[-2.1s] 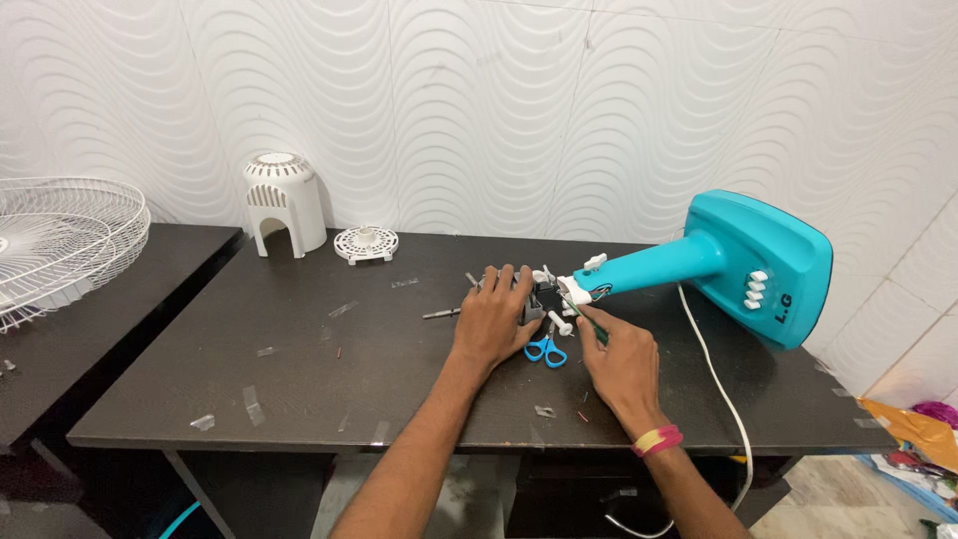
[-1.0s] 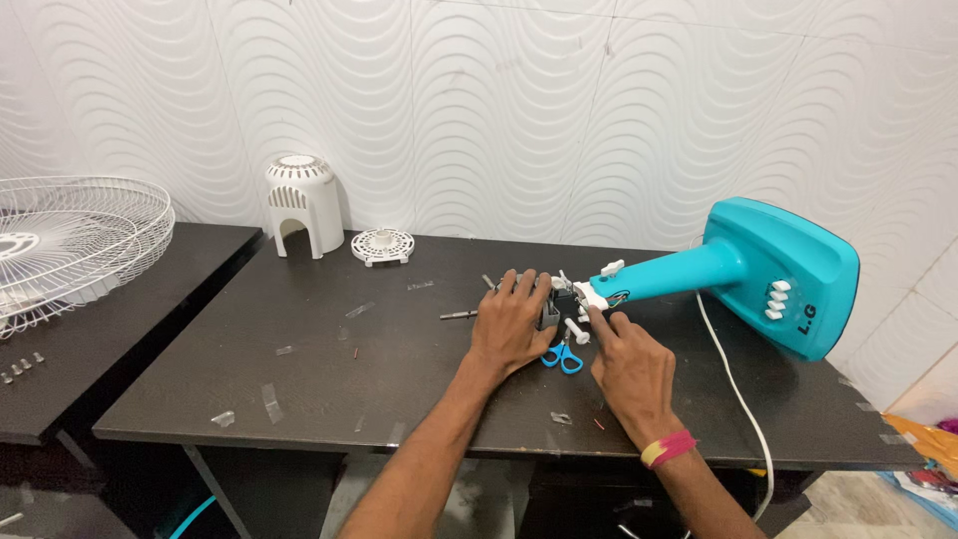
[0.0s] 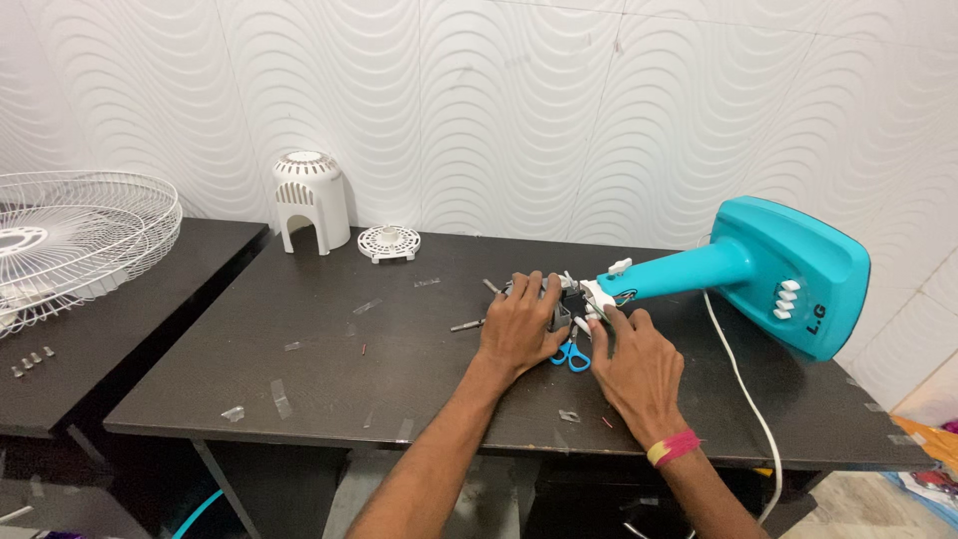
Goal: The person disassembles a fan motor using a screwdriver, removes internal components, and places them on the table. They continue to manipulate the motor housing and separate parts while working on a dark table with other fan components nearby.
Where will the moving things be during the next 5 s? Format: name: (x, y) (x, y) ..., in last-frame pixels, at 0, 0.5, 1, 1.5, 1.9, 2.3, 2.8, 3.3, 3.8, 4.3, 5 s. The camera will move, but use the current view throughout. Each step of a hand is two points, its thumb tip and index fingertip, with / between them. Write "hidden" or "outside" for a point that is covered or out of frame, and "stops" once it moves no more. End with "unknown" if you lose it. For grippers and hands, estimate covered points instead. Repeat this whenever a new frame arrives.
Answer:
green-handled screwdriver: (599, 310) (603, 313) (621, 330) (628, 333) (614, 334) (602, 337) (604, 334) (608, 330) (606, 323) (612, 324) (616, 325)
right hand: (602, 325)/(611, 313) (608, 327)/(612, 311) (606, 326)/(615, 328) (595, 343)/(611, 343) (595, 339)/(598, 334) (600, 338)/(596, 329) (593, 338)/(591, 345) (599, 335)/(607, 329) (609, 325)/(607, 318) (608, 324)/(608, 314) (608, 326)/(610, 310)

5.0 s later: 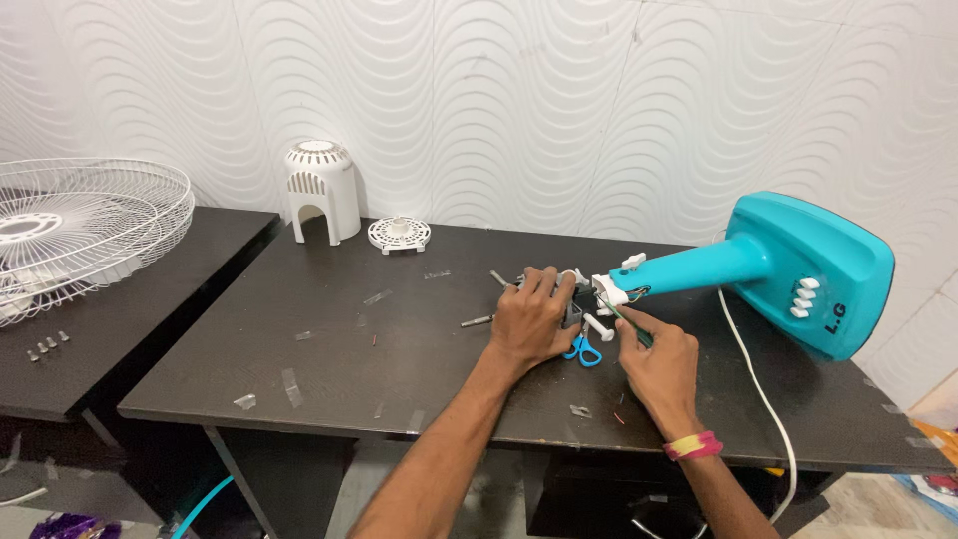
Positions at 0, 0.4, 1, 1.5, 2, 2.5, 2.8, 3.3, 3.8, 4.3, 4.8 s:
green-handled screwdriver: (627, 320) (618, 314) (607, 318) (623, 324) (633, 317) (632, 319) (633, 320) (631, 319) (631, 317) (628, 313) (619, 313)
right hand: (619, 322)/(621, 306) (614, 324)/(614, 298) (625, 325)/(615, 309) (611, 323)/(633, 322) (637, 316)/(632, 311) (620, 313)/(625, 308) (621, 312)/(626, 311) (622, 311)/(627, 313) (625, 309)/(630, 309) (620, 317)/(624, 300) (625, 309)/(619, 305)

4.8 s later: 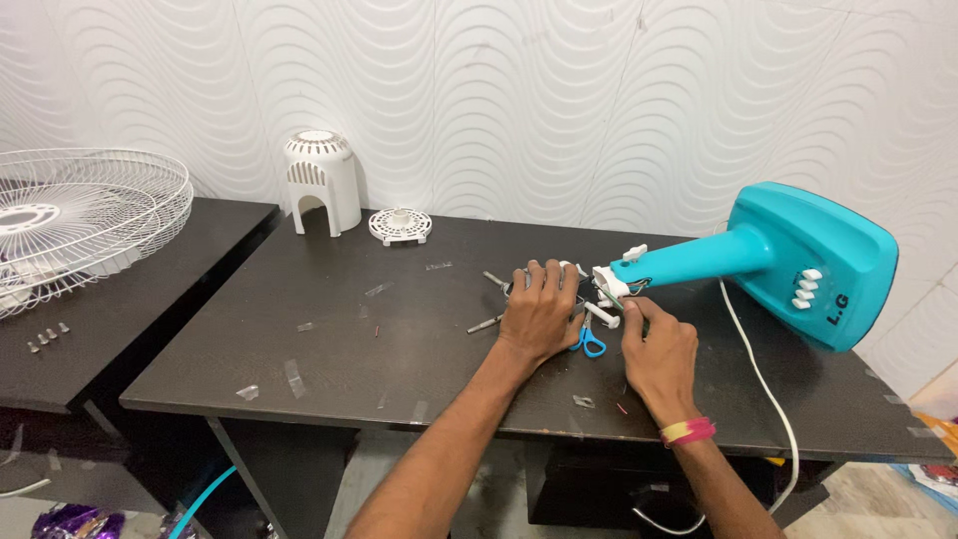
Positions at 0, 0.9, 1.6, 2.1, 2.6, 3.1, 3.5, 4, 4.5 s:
green-handled screwdriver: (623, 305) (630, 306) (630, 310) (630, 309) (630, 304) (627, 303) (639, 314) (630, 309) (641, 314)
left hand: (576, 314)/(563, 266) (576, 317)/(564, 268) (576, 315)/(565, 268) (576, 315)/(565, 267) (577, 317)/(566, 267) (577, 316)/(565, 267) (577, 317)/(568, 269) (584, 325)/(578, 276) (600, 325)/(578, 276)
right hand: (630, 302)/(624, 297) (623, 319)/(607, 305) (625, 314)/(622, 302) (622, 312)/(628, 301) (631, 300)/(633, 299) (628, 301)/(630, 300) (633, 317)/(637, 305) (609, 301)/(620, 299) (626, 307)/(636, 304)

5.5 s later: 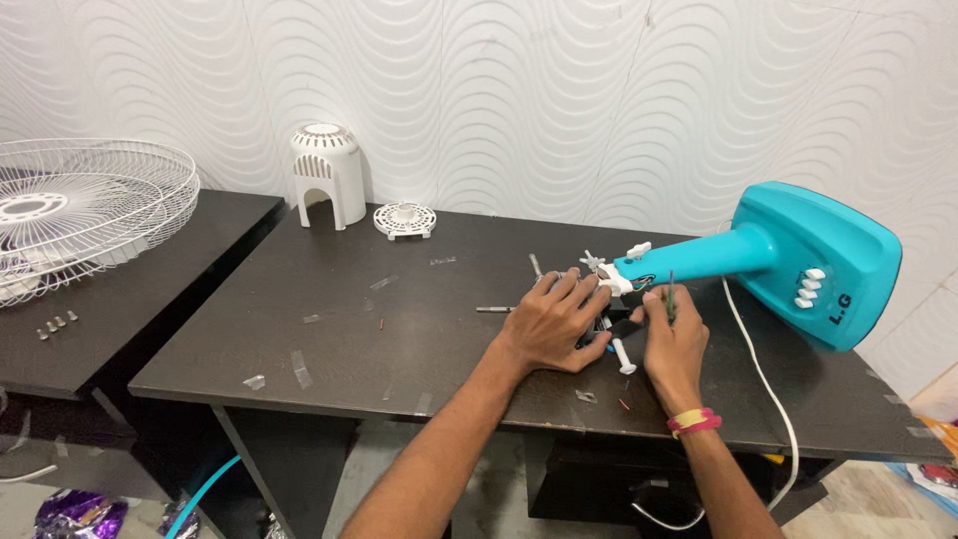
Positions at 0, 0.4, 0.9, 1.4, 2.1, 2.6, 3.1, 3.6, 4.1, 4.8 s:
green-handled screwdriver: (671, 299) (654, 303) (653, 306) (683, 298) (707, 311) (693, 306) (684, 313) (673, 306) (664, 307) (693, 299)
white oscillation pin with black cover: (617, 341) (611, 350) (615, 358) (628, 352) (640, 314) (625, 324) (632, 325) (628, 330) (617, 335) (624, 327)
left hand: (605, 334)/(601, 286) (606, 343)/(596, 282) (614, 363)/(607, 297) (624, 369)/(606, 293) (631, 387)/(640, 311) (634, 387)/(632, 318) (636, 383)/(612, 319) (635, 379)/(612, 321) (634, 378)/(621, 328) (631, 346)/(625, 312)
right hand: (653, 296)/(645, 309) (641, 306)/(635, 316) (637, 304)/(631, 316) (665, 292)/(655, 307) (691, 291)/(676, 302) (674, 289)/(661, 301) (667, 291)/(655, 304) (652, 290)/(643, 309) (643, 293)/(635, 307) (661, 291)/(647, 305)

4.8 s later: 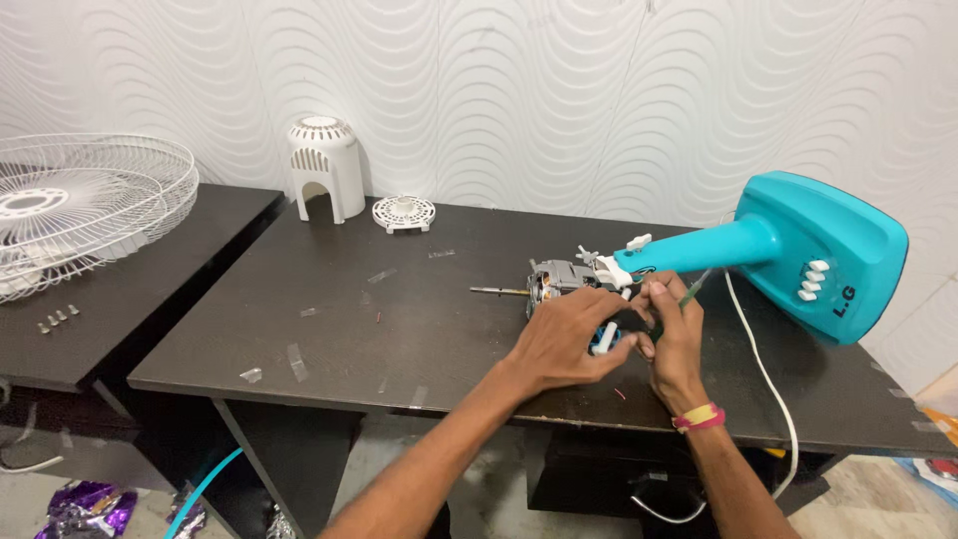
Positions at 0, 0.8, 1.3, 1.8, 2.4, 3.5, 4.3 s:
green-handled screwdriver: (690, 293) (629, 308) (631, 313) (631, 311) (627, 313) (625, 318) (616, 324)
white oscillation pin with black cover: (614, 320) (512, 326) (492, 318) (475, 306) (472, 294) (529, 328) (565, 365)
left hand: (626, 341)/(621, 306) (481, 290)/(497, 320) (442, 283)/(474, 318) (438, 277)/(460, 306) (453, 290)/(477, 272) (517, 332)/(539, 326) (560, 365)/(561, 341)
right hand: (658, 285)/(643, 299) (603, 301)/(611, 306) (603, 305)/(609, 305) (604, 303)/(610, 301) (599, 306)/(607, 305) (600, 309)/(609, 304) (594, 321)/(595, 318)

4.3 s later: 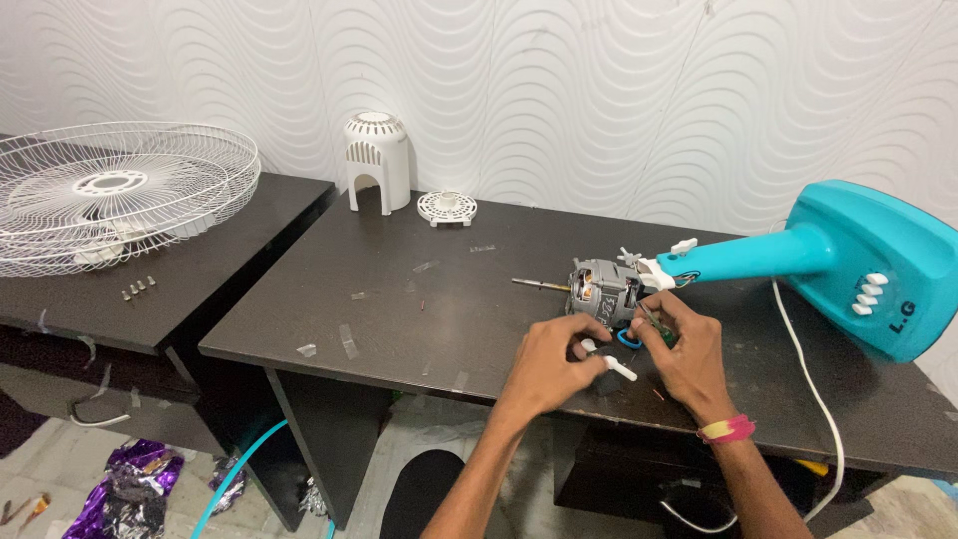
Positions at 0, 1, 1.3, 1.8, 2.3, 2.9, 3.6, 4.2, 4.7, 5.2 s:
green-handled screwdriver: (659, 325) (687, 314) (682, 316) (678, 318) (691, 316) (654, 335) (685, 343) (717, 317) (706, 321) (650, 345)
white oscillation pin with black cover: (606, 361) (604, 321) (604, 316) (598, 312) (586, 299) (596, 311) (596, 323) (570, 326) (549, 326) (522, 328)
left hand: (602, 361)/(603, 337) (620, 350)/(592, 331) (616, 343)/(589, 328) (601, 319)/(586, 324) (598, 322)/(579, 310) (623, 349)/(597, 297) (596, 328)/(563, 324) (568, 312)/(541, 335) (539, 305)/(513, 291) (599, 330)/(592, 324)
right hand: (636, 320)/(637, 318) (651, 315)/(648, 307) (646, 317)/(643, 311) (641, 320)/(639, 313) (654, 310)/(653, 303) (619, 343)/(624, 345) (643, 317)/(652, 314) (680, 299)/(686, 292) (671, 304)/(677, 297) (611, 338)/(612, 323)

